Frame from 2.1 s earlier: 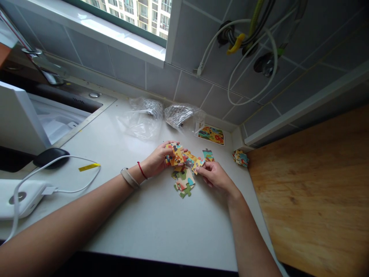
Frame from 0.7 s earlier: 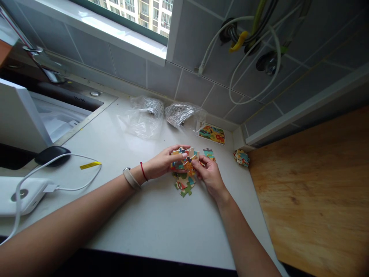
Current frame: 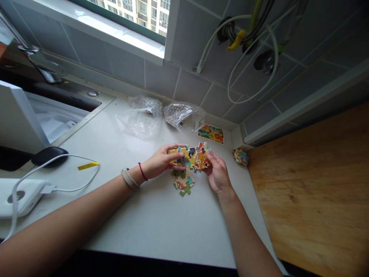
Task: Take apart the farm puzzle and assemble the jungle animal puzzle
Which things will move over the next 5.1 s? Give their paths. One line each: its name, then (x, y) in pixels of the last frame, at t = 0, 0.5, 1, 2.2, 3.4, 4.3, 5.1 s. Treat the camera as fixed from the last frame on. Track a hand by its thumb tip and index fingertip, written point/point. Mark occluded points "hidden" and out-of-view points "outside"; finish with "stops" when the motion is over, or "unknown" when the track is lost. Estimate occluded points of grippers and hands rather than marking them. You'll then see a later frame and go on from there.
orange and yellow patterned puzzle piece: (200, 157) (220, 163) (225, 166) stops
mostly yellow puzzle piece: hidden hidden hidden (179, 155) (162, 153) stops
yellow puzzle piece with red and white marks: hidden hidden hidden hidden (188, 155) (178, 142) (172, 139)
yellow puzzle piece with navy patch: (188, 154) (186, 148) (191, 157) (201, 157) (207, 166) (205, 185) (204, 188)
stack of green and cream puzzle pieces: (183, 182) (183, 182) (183, 182) (183, 182) (183, 182) (183, 182) (188, 188)
yellow, teal and gray puzzle section: (195, 162) (195, 162) (195, 162) (195, 162) (195, 162) (192, 160) (185, 159)
left hand: (187, 155)/(187, 147) (184, 148)/(177, 141) (189, 154)/(181, 148) (185, 160)/(184, 143) (188, 181)/(195, 172) (182, 163)/(185, 158) (190, 189)/(195, 170)
right hand: (207, 150)/(205, 154) (221, 159)/(225, 155) (195, 157)/(193, 152) (202, 154)/(201, 154) (207, 159)/(208, 165) (202, 175)/(209, 181) (235, 154)/(234, 155)

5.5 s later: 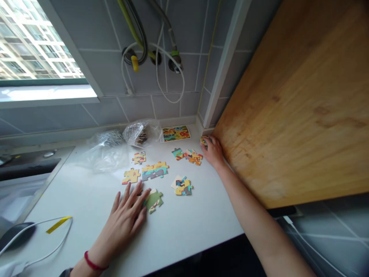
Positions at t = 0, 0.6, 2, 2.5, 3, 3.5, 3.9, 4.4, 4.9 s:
stack of green and cream puzzle pieces: (152, 200) hidden (118, 206) stops
blue elephant puzzle piece: (204, 142) (203, 143) (183, 177) (184, 183) (182, 190) (182, 189) (181, 188) (179, 201) (179, 201)
left hand: (142, 208)/(150, 190) (137, 208)/(151, 194) (181, 188)/(179, 169) (179, 195)/(179, 180) (181, 203)/(179, 180) (179, 202)/(180, 184) (176, 199)/(179, 184) (166, 179)/(170, 178) (166, 181)/(171, 182)
right hand: (201, 145)/(201, 139) (198, 149)/(196, 139) (186, 182)/(179, 173) (184, 186)/(182, 176) (180, 187)/(185, 178) (180, 187)/(185, 179) (178, 177)/(185, 175) (203, 145)/(205, 139) (201, 147)/(203, 142)

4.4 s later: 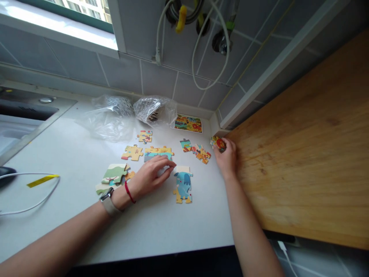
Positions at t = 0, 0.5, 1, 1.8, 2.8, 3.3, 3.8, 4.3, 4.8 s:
yellow puzzle piece with red lion mane: (219, 143) (219, 146) (223, 144) (186, 167) (189, 167) stops
light blue and green puzzle piece: hidden hidden hidden (214, 145) (217, 148) (217, 155) (217, 161) stops
left hand: (173, 168)/(177, 169) (172, 170)/(176, 172) (177, 201)/(187, 185) (179, 194)/(185, 190) (178, 187)/(183, 185) (178, 186)/(183, 185) (178, 186)/(182, 185) (178, 186)/(182, 185) (180, 200)/(182, 191)
right hand: (216, 144)/(220, 139) (213, 146)/(215, 141) (219, 144)/(228, 137) (187, 164)/(190, 164) (214, 151)/(218, 143) (210, 146)/(216, 138) (226, 142)/(235, 134) (225, 139)/(236, 133) (223, 139)/(235, 133)

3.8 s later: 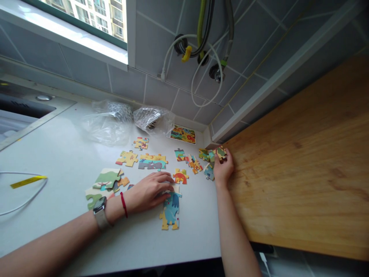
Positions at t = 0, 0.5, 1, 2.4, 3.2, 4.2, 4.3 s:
teal and green puzzle piece: (206, 155) (208, 156) (208, 158) (159, 176) stops
left hand: (170, 195)/(174, 194) (169, 194)/(174, 194) (170, 209)/(173, 199) (146, 176)/(152, 173) (148, 181)/(156, 174) (149, 191)/(159, 175) (149, 192)/(159, 176)
right hand: (216, 154)/(224, 148) (215, 152)/(225, 147) (214, 152)/(224, 147) (158, 184)/(157, 178) (158, 186)/(155, 174) (213, 155)/(212, 152) (208, 157)/(208, 156)

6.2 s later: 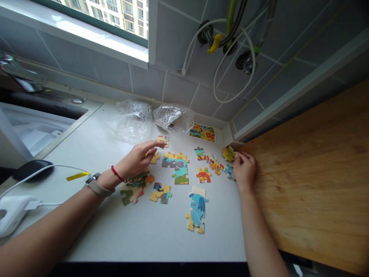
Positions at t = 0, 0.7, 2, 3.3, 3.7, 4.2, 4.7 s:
lime green and yellow puzzle piece: (229, 155) (178, 177) (201, 158) (198, 161) (182, 180) stops
left hand: (157, 150)/(167, 147) (163, 153)/(165, 152) (163, 165)/(169, 163) (163, 161)/(168, 160) (163, 160)/(169, 161) (168, 169)/(173, 166) (171, 180)/(172, 178)
right hand: (237, 155)/(234, 152) (183, 172)/(183, 170) (206, 151)/(204, 149) (200, 154)/(199, 154) (184, 172)/(183, 171) (197, 158)/(203, 153) (198, 159)/(201, 159)

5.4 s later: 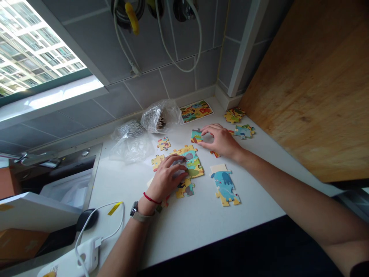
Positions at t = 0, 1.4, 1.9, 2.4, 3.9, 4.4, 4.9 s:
yellow puzzle piece with navy patch: (185, 189) (185, 189) (186, 188) (190, 182) hidden hidden hidden
lime green and yellow puzzle piece: (195, 168) (200, 156) (200, 157) (200, 157) hidden hidden hidden
teal puzzle piece with orange edge: (197, 136) (181, 165) (176, 166) (174, 166) (171, 182) (175, 182) (180, 174)
left hand: (186, 172)/(187, 171) (180, 172)/(183, 164) (178, 172)/(182, 163) (177, 170)/(180, 159) (174, 174)/(170, 169) (182, 189)/(177, 172) (182, 183)/(186, 174)
right hand: (199, 143)/(200, 139) (198, 167)/(194, 155) (188, 197)/(186, 183) (188, 193)/(184, 179) (195, 178)/(185, 162) stops

